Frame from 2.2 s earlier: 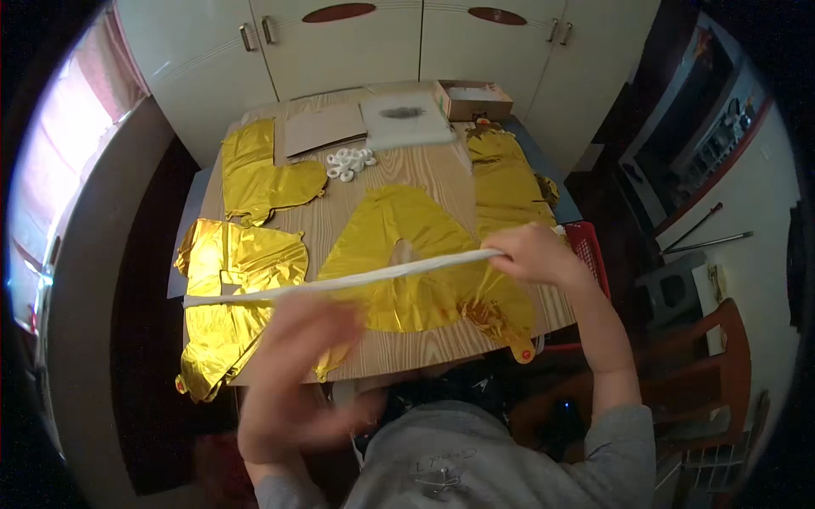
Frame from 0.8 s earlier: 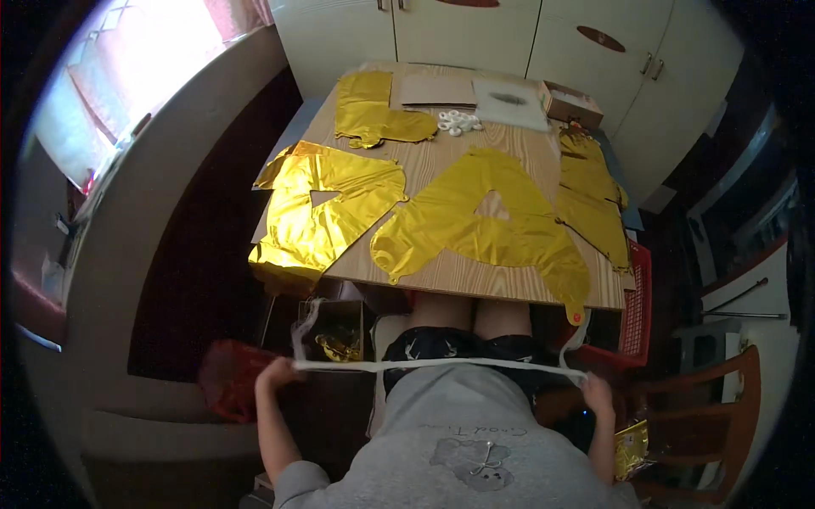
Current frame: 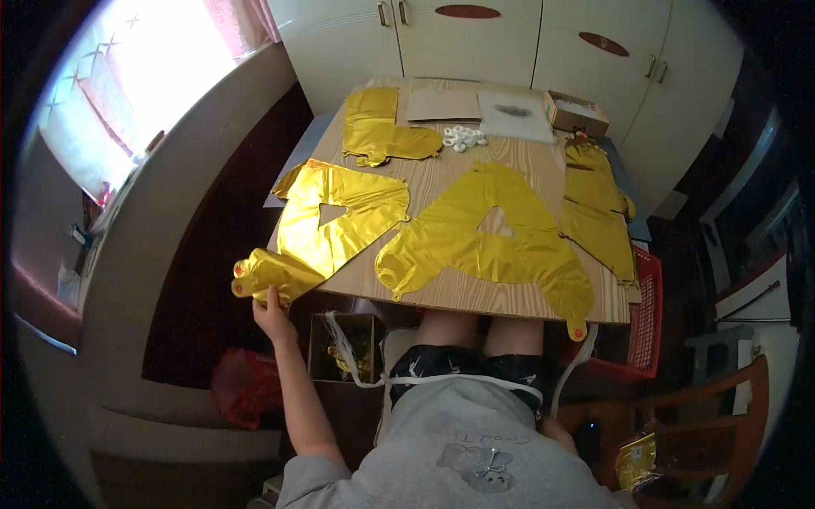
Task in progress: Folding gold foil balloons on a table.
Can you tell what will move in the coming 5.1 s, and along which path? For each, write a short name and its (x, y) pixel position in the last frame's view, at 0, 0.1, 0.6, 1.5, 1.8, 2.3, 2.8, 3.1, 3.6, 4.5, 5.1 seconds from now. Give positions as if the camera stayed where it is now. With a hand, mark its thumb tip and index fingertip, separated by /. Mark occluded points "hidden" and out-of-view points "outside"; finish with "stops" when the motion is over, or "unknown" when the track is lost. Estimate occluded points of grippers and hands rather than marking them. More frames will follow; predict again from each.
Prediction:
wide gold foil letter balloon: (595, 210) (595, 210) (595, 210) (595, 210) (595, 210) (589, 212) (584, 210) (564, 216) (498, 210) (505, 241) (505, 246)
left hand: (272, 285)/(270, 283) (272, 276)/(270, 275) (259, 276)/(247, 278) (487, 248)/(493, 213) (481, 272)/(490, 235) (540, 240)/(547, 219) (570, 223)/(575, 204) (567, 221)/(575, 201) (477, 170)/(482, 163) (489, 263)/(499, 229) (487, 259)/(508, 232)
right hand: (534, 420)/(537, 412) (533, 421)/(536, 412) (536, 417)/(538, 407) (573, 232)/(580, 208) (571, 238)/(570, 225) (583, 227)/(583, 233) (603, 219)/(602, 221) (560, 231)/(566, 225) (504, 272)/(509, 268) (524, 270)/(528, 249) (532, 270)/(542, 237)

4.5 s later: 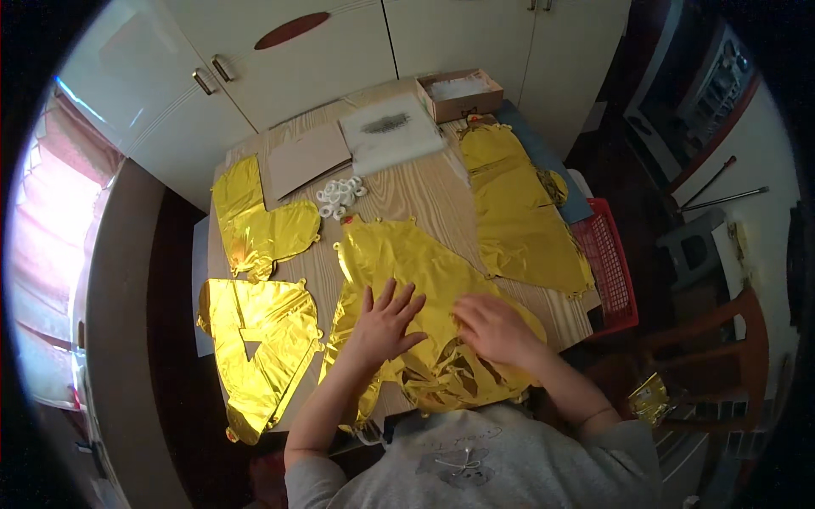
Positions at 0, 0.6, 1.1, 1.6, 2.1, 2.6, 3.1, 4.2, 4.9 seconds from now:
right hand: (462, 335)/(458, 311) (472, 316)/(469, 280) (481, 335)/(480, 304) (478, 326)/(475, 295) (502, 287)/(501, 271) (486, 315)/(482, 294) (487, 309)/(481, 292) (379, 294)/(370, 281) (321, 232)/(318, 229)

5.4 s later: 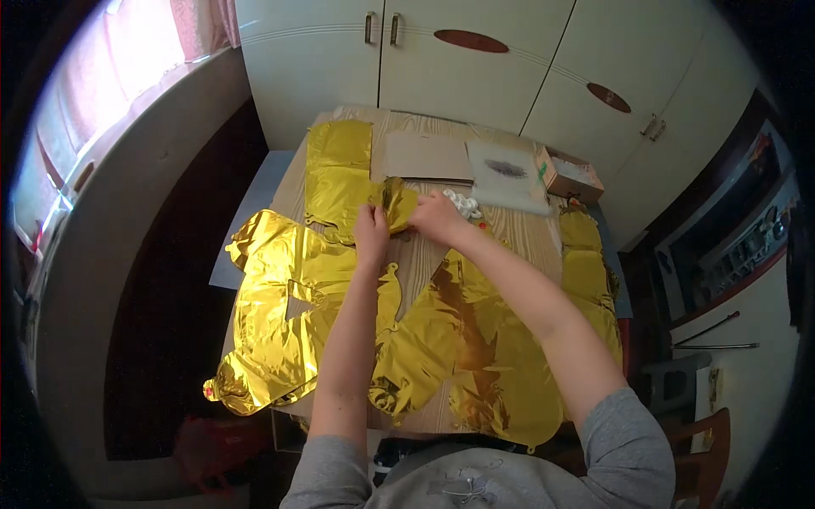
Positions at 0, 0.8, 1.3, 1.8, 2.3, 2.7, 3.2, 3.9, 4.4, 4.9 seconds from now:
gold foil letter L balloon: (346, 188) (349, 187) (348, 186) (344, 185) (347, 164) (335, 154) (330, 121) (316, 83) (374, 183) (431, 343)
left hand: (378, 206)/(375, 209) (396, 216)/(391, 212) (389, 217)/(384, 212) (380, 214)/(376, 208) (356, 187)/(351, 184) (314, 104)/(309, 99) (313, 66)/(308, 67) (302, 53)/(298, 53) (398, 156)/(406, 148) (473, 437)/(497, 411)
right hand: (418, 226)/(417, 224) (409, 212)/(409, 208) (408, 210)/(405, 204) (399, 225)/(399, 212) (394, 235)/(393, 218) (394, 235)/(393, 218) (394, 235)/(393, 217) (395, 233)/(392, 217) (394, 234)/(394, 222) (479, 347)/(450, 363)

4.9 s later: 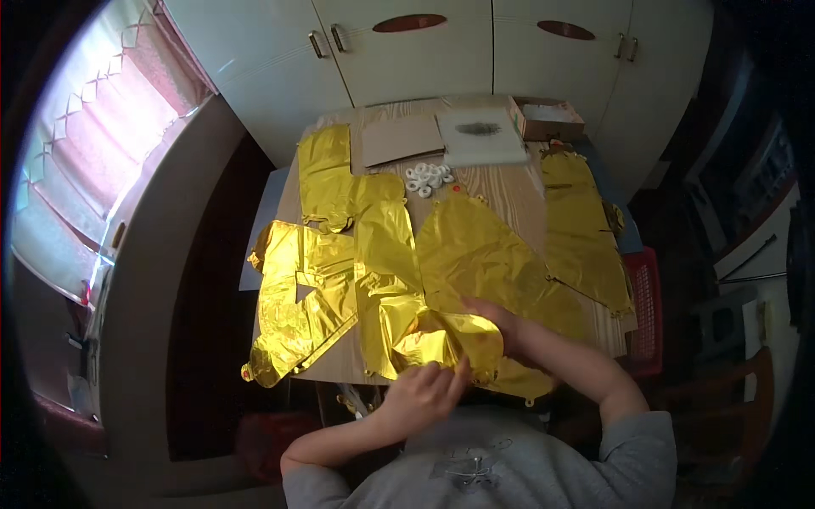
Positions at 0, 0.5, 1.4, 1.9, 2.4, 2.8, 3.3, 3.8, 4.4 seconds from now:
wide gold foil letter balloon: (481, 274) (481, 274) (481, 274) (481, 274) (481, 274) (509, 284) (507, 280) (496, 291) (498, 297)
gold foil letter L balloon: (397, 299) (432, 310) (497, 305) (488, 297) stops
left hand: (449, 385)/(464, 356) (369, 326)/(361, 306) (480, 307)/(486, 268) (476, 311)/(478, 270) (476, 313)/(478, 270) (476, 312)/(479, 270) (477, 312)/(479, 270) (476, 313)/(473, 278) (476, 311)/(474, 277)
right hand: (458, 300)/(435, 319) (469, 350)/(444, 331) (547, 345)/(529, 333) (549, 332)/(547, 319) (539, 304)/(543, 289) (518, 269)/(528, 259) (528, 265)/(520, 248) (507, 291)/(501, 272) (501, 300)/(497, 252)

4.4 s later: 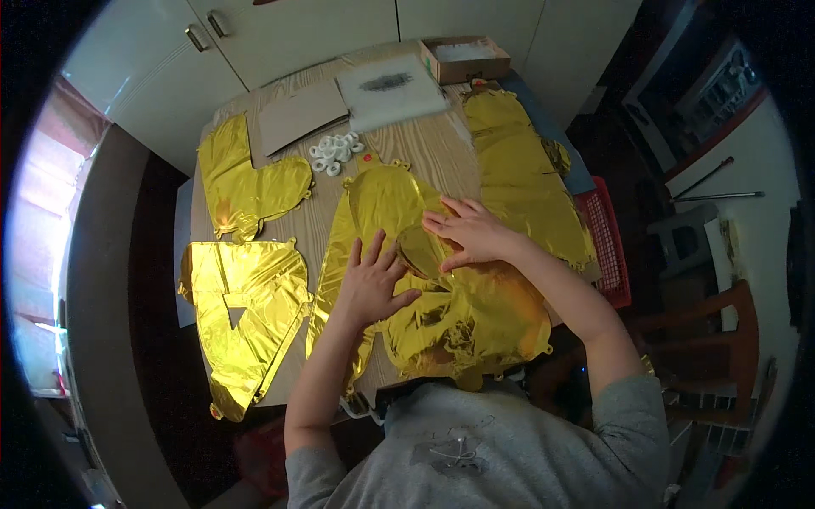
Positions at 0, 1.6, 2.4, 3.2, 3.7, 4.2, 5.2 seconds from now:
wide gold foil letter balloon: (439, 270) (462, 293) (433, 307) (429, 298) stops
left hand: (417, 292)/(407, 254) (437, 281)/(448, 258) unknown
right hand: (443, 273)/(428, 219) (566, 347)/(572, 337) (466, 377)/(471, 364) (446, 388)/(441, 376) (480, 350)/(472, 329) (477, 355)/(469, 330) (481, 357)/(465, 320)

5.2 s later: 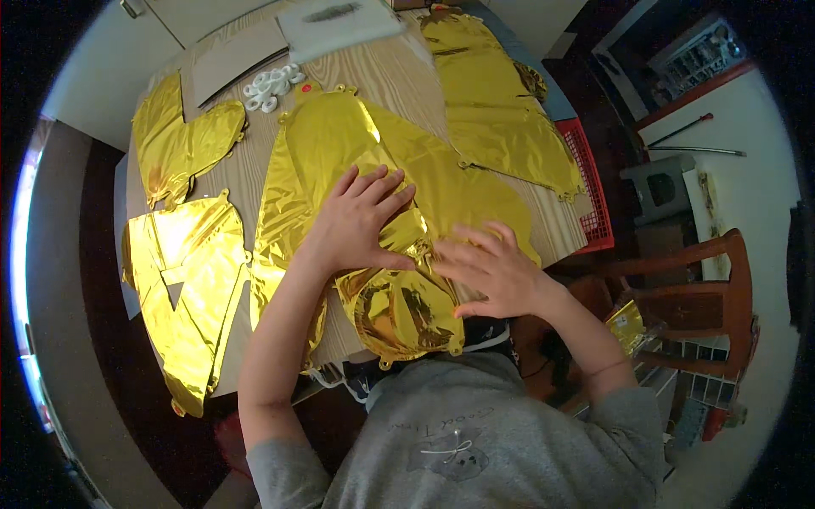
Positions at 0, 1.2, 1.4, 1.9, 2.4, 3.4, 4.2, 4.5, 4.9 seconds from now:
gold foil letter A balloon: (446, 193) (446, 193) (446, 193) (446, 193) (446, 193) (446, 193) (432, 185) (429, 185) (425, 186)
right hand: (460, 310)/(438, 265) (460, 308)/(458, 300) (462, 309)/(461, 304) (469, 320)/(471, 324) (467, 319)/(467, 322) (449, 298)/(439, 261) (490, 224)/(508, 185) (495, 236)/(503, 197) (487, 234)/(482, 207)

